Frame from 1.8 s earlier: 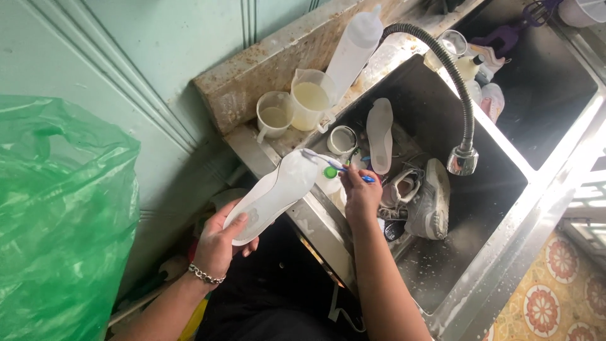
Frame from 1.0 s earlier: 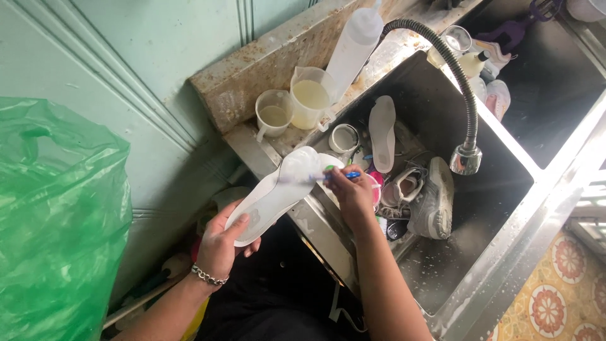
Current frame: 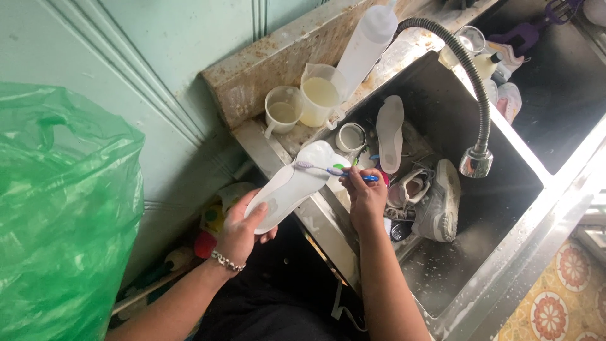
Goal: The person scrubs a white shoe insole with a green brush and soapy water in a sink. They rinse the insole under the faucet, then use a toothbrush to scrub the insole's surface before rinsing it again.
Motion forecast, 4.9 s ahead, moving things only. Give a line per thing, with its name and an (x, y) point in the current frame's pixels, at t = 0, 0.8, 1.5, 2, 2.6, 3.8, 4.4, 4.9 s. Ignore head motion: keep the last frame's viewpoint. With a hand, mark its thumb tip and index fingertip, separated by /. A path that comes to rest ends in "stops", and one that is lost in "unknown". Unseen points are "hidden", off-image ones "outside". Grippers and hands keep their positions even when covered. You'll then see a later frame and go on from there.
white shoe insole: (289, 188) (297, 175) (301, 171) (307, 177) (307, 175) (309, 173) (306, 172) (282, 193)
blue toothbrush: (335, 171) (328, 129) (348, 152) (343, 203) (338, 205) (330, 191) (329, 183) (300, 113)
left hand: (263, 206)/(271, 193) (292, 209)/(276, 173) (305, 209)/(282, 167) (311, 211)/(288, 175) (308, 211)/(292, 174) (308, 210)/(291, 173) (303, 211)/(285, 176) (283, 224)/(268, 191)
right hand: (355, 167)/(363, 170) (337, 131)/(355, 138) (361, 155)/(372, 162) (359, 200)/(370, 206) (353, 195)/(365, 198) (339, 180)/(354, 179) (338, 176)/(355, 176) (288, 110)/(303, 111)

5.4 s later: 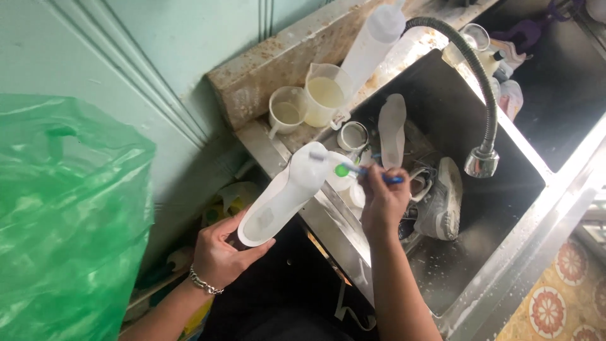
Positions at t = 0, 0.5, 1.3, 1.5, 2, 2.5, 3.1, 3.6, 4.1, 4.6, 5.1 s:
white shoe insole: (284, 194) (283, 195) (283, 195) (284, 195) (285, 193) (291, 191) (302, 185) (301, 178) (296, 179) (303, 173) (303, 174)
blue toothbrush: (355, 169) (347, 183) (329, 185) (341, 179) (350, 181) (351, 200) (341, 205) (355, 159) (310, 118) (329, 186) (332, 201)
left hand: (271, 243)/(256, 208) (271, 246)/(254, 211) (270, 244)/(255, 211) (270, 245)/(255, 210) (273, 243)/(257, 211) (281, 239)/(264, 207) (300, 228)/(279, 200) (299, 216)/(280, 185) (296, 211)/(283, 179) (302, 210)/(286, 177) (304, 212)/(285, 180)
right hand: (371, 169)/(387, 177) (366, 185)/(377, 189) (347, 180)/(359, 183) (355, 178)/(364, 183) (367, 184)/(378, 188) (367, 202)/(381, 209) (353, 202)/(369, 209) (369, 158)/(386, 169) (304, 112)/(316, 114) (346, 186)/(360, 192) (346, 197)/(360, 200)

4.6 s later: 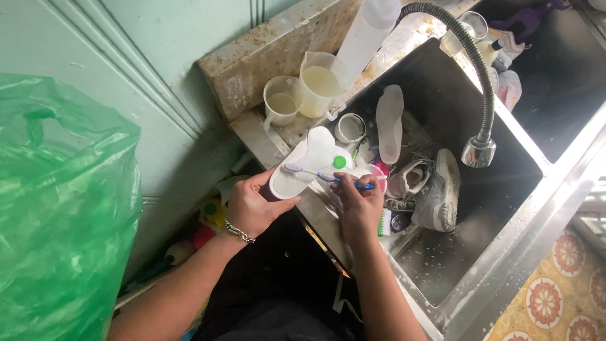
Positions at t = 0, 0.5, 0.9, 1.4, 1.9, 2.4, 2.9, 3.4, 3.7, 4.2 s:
white shoe insole: (303, 165) (303, 166) (303, 167) (304, 168) (339, 166) (381, 133) stops
blue toothbrush: (329, 177) (332, 193) (339, 186) (344, 201) (402, 239) (382, 245) (387, 247) (387, 257) (391, 259) (391, 259)
left hand: (302, 200)/(285, 168) (304, 203)/(285, 171) (303, 205)/(283, 176) (312, 207)/(291, 176) (357, 206)/(338, 164) (390, 165)/(367, 113) (262, 200)/(257, 202) (259, 267)/(233, 279) (237, 240)/(236, 236) (283, 249)/(291, 248)
right hand: (346, 177)/(360, 182) (346, 187)/(359, 191) (359, 184)/(373, 191) (354, 195)/(370, 200) (411, 241)/(416, 238) (393, 255)/(388, 250) (394, 245)/(394, 246) (394, 251)/(399, 269) (403, 213)/(401, 210) (396, 187)/(402, 191)

